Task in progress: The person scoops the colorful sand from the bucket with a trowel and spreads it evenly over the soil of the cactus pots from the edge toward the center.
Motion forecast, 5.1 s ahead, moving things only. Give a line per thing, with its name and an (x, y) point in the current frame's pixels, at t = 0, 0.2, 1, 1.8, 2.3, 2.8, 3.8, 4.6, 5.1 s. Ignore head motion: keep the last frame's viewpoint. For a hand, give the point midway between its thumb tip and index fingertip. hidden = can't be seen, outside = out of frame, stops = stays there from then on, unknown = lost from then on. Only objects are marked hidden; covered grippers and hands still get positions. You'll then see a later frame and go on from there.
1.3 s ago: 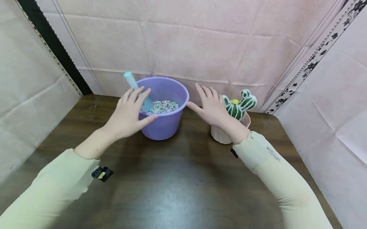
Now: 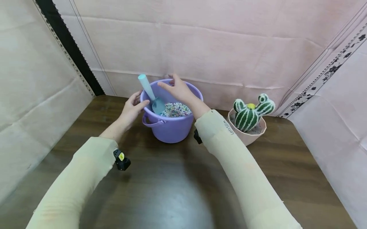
light blue trowel: (153, 96) (153, 96) (151, 100) (182, 93) (187, 96) (187, 99) (185, 99) (179, 100) (175, 98)
right hand: (162, 78) (155, 80) (141, 89) (181, 79) (191, 82) (189, 85) (185, 87) (183, 88) (183, 85)

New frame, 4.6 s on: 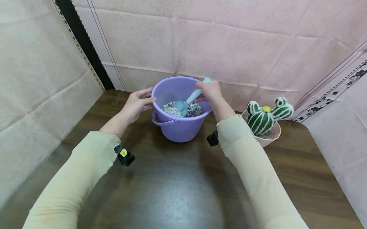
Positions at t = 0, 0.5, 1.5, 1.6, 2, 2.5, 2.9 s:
light blue trowel: (191, 99) (186, 96) (190, 91) (190, 91) (194, 89) (203, 87) (215, 82)
right hand: (196, 87) (195, 84) (204, 80) (205, 80) (210, 79) (220, 77) (234, 74)

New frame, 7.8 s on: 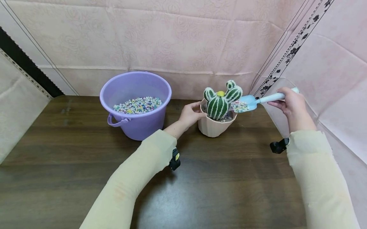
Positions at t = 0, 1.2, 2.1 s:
light blue trowel: (261, 100) (261, 95) (283, 62)
left hand: (202, 108) (202, 108) (171, 71)
right hand: (276, 89) (274, 81) (305, 55)

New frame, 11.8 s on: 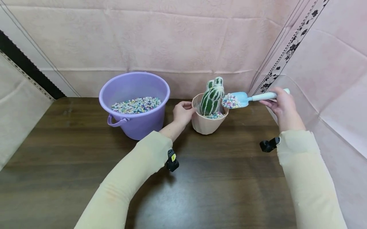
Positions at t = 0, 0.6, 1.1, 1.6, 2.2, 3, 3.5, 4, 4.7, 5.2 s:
light blue trowel: (253, 98) (254, 97) (254, 97) (255, 96) (252, 95) (252, 93) (251, 91) (252, 91) (251, 89) hidden
right hand: (268, 90) (269, 89) (269, 88) (270, 85) (268, 84) (267, 82) (266, 80) (266, 79) (263, 77) unknown

